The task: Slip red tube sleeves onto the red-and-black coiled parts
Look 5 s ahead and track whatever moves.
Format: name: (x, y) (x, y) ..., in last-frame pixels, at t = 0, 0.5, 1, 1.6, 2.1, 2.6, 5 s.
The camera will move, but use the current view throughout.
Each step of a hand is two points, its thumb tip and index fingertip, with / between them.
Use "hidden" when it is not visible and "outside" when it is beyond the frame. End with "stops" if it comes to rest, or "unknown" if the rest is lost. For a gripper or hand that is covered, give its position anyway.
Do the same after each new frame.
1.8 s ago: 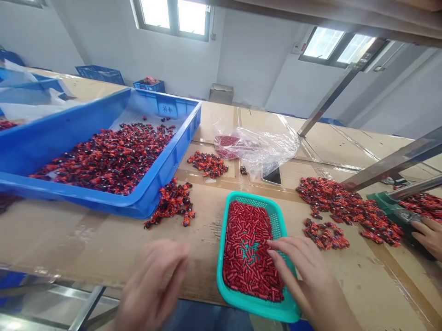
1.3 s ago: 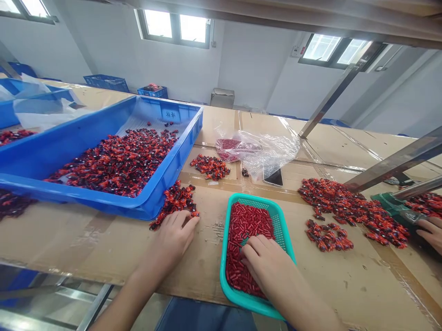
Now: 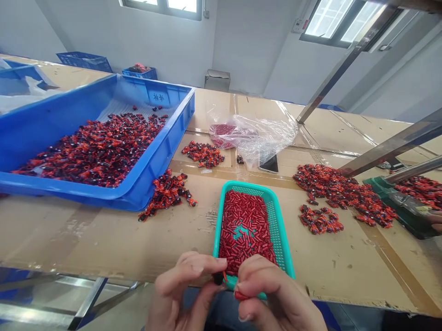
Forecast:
red-and-black coiled part: (219, 278) (244, 273) (264, 270) hidden hidden hidden hidden
red-and-black coiled part: hidden hidden hidden hidden (203, 250) (211, 266) hidden
right hand: (239, 317)/(237, 298) (227, 330)/(223, 301) (258, 283)/(245, 261) (300, 216)/(297, 206) (246, 246)/(245, 253) (249, 244)/(244, 250) (294, 222)/(296, 216)

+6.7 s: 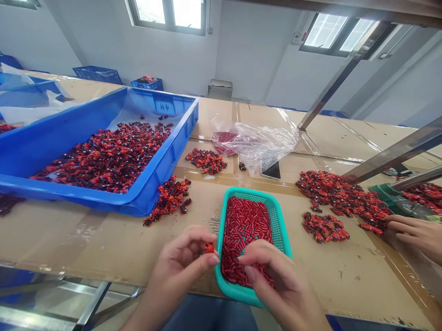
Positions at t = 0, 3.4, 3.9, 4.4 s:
right hand: (248, 267)/(239, 268) (284, 241)/(283, 232) (284, 242)/(282, 235) (269, 258)/(265, 247)

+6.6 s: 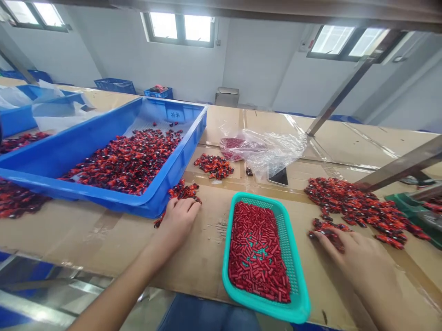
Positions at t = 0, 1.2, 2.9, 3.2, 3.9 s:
left hand: (189, 208)/(200, 208) (220, 268)/(215, 270) (181, 240)/(187, 238) (161, 224)/(163, 224) (190, 257)/(191, 244)
right hand: (327, 237)/(323, 229) (262, 250)/(258, 258) unknown

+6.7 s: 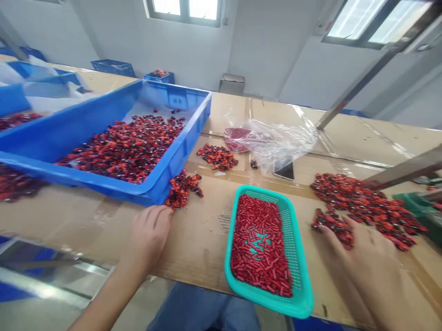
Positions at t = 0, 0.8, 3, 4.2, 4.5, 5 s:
red-and-black coiled part: hidden hidden hidden (231, 269) (222, 253) (212, 257)
left hand: (166, 216)/(173, 214) (215, 260)/(223, 262) (178, 207)/(184, 202) (224, 267)/(226, 275) (219, 258)/(219, 261) (210, 262)/(207, 262)
right hand: (323, 225)/(332, 218) (262, 239)/(259, 246) (313, 232)/(317, 223) (260, 262)/(250, 268) (265, 271)/(255, 271) (262, 259)/(254, 253)

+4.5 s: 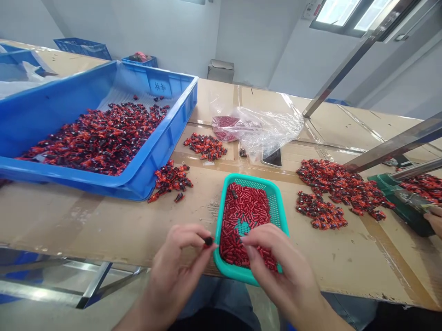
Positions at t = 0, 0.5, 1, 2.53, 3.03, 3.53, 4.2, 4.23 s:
red-and-black coiled part: (209, 241) (200, 246) (213, 259) hidden (235, 321) (237, 296) hidden hidden
left hand: (206, 246)/(205, 249) (198, 251)/(195, 251) (208, 260)/(203, 274) unknown
right hand: (251, 253)/(240, 255) (249, 243)/(242, 239) (237, 267)/(238, 266) (224, 311)/(253, 308) outside (250, 307)/(233, 330) (299, 282)/(295, 278) (289, 298)/(282, 300)

